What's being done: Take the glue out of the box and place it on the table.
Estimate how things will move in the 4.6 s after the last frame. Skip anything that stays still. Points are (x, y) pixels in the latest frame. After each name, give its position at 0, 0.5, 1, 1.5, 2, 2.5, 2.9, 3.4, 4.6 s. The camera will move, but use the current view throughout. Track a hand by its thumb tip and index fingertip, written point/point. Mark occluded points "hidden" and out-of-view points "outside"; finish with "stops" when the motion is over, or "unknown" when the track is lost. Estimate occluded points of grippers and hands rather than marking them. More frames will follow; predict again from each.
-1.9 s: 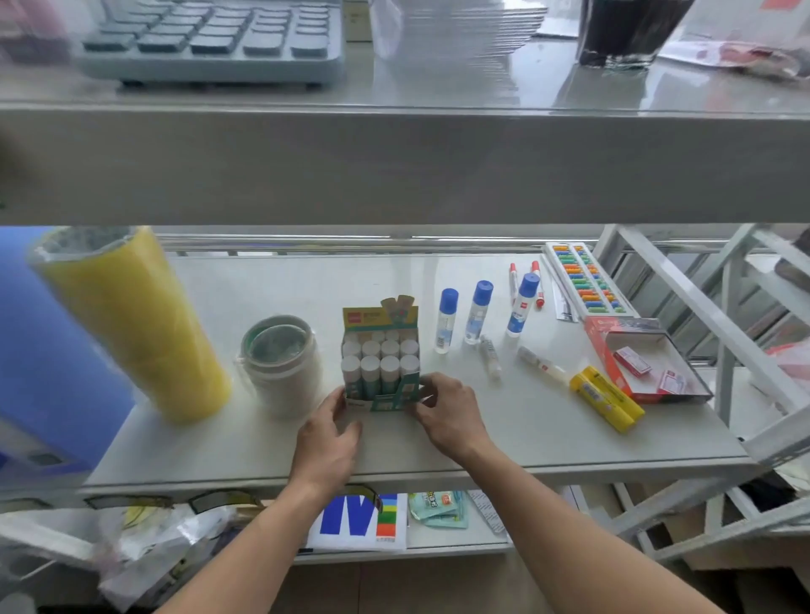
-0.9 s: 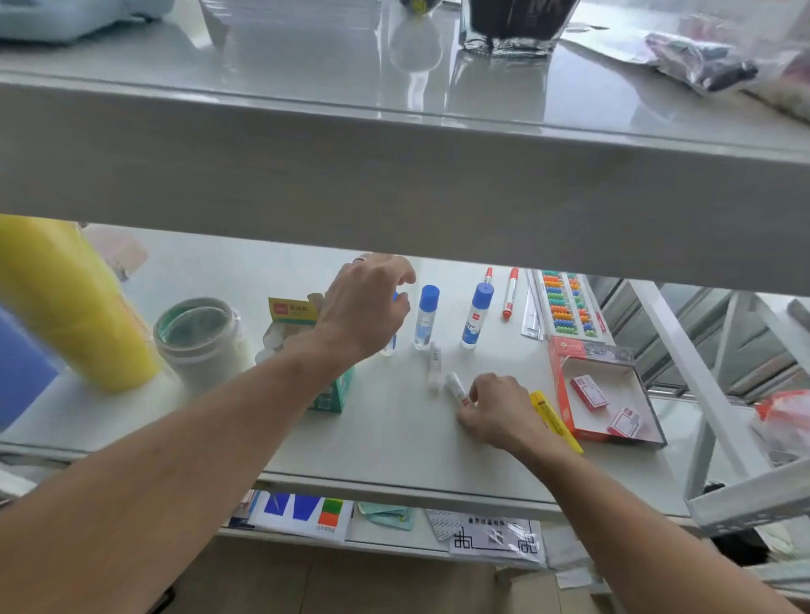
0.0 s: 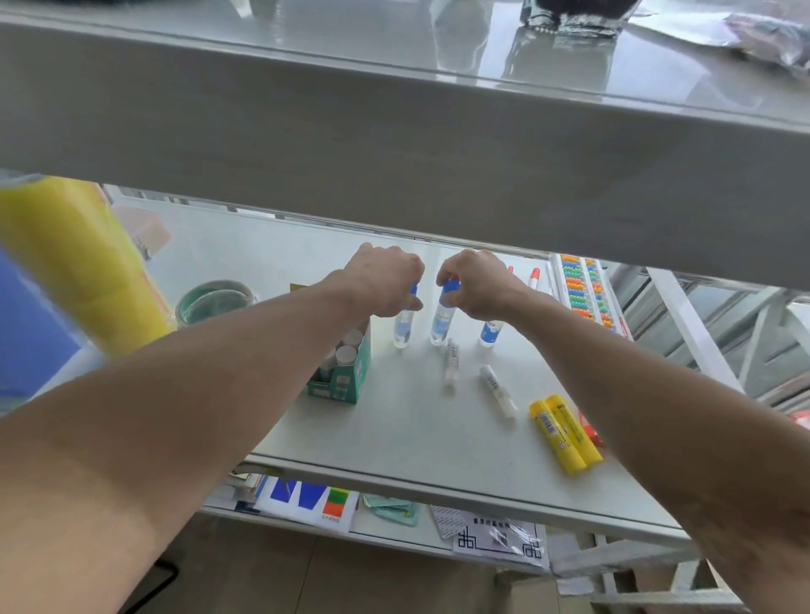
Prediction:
yellow glue stick: (575, 430) (575, 430) (575, 430) (575, 430) (575, 430) (575, 430) (575, 430) (575, 430) (570, 453)
left hand: (421, 296)/(408, 281) (416, 289)/(400, 278) (415, 292)/(401, 281) (416, 289)/(403, 278) (421, 294)/(409, 272) (408, 294)/(409, 278) (408, 294)/(408, 282) (406, 298)/(404, 275) (557, 459)/(543, 435)
right hand: (447, 295)/(441, 284) (461, 292)/(436, 296) (460, 292)/(438, 283) (447, 302)/(439, 276) (499, 303)/(500, 292) (495, 310)/(494, 299) (489, 317)/(487, 295) (494, 308)/(499, 295) (558, 476)/(570, 463)

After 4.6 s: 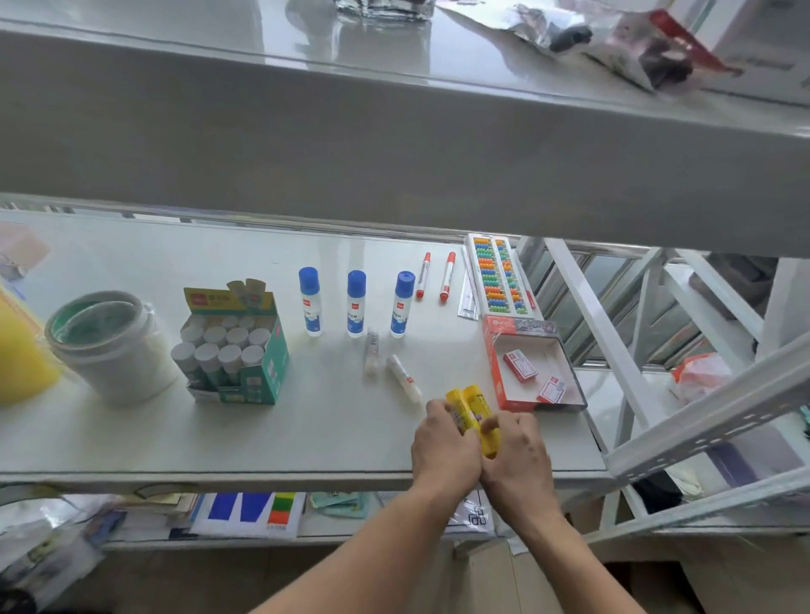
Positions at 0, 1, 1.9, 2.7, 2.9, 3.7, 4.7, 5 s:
yellow glue stick: (461, 415) (306, 377) (300, 374) stops
yellow glue stick: (482, 419) (340, 377) stops
small white glue stick: (372, 353) (372, 353) (372, 353) (372, 353) (372, 353) (431, 366) (441, 372) (425, 374)
small white glue stick: (405, 379) (405, 379) (405, 379) (394, 375) (395, 374) (405, 381) (386, 393) (387, 388)
left hand: (470, 427)/(458, 407) (320, 383)/(313, 361) (312, 387)/(296, 375) (313, 413)/(288, 395) (316, 430)/(296, 413) (384, 420)/(385, 382) (399, 402)/(386, 396) (399, 396)/(384, 393)
right hand: (472, 442)/(483, 428) (336, 375)/(340, 355) (333, 393)/(340, 385) (382, 380)/(399, 358) (392, 383)/(406, 368) (409, 387)/(427, 392) (438, 369)/(429, 368) (415, 383)/(415, 379)

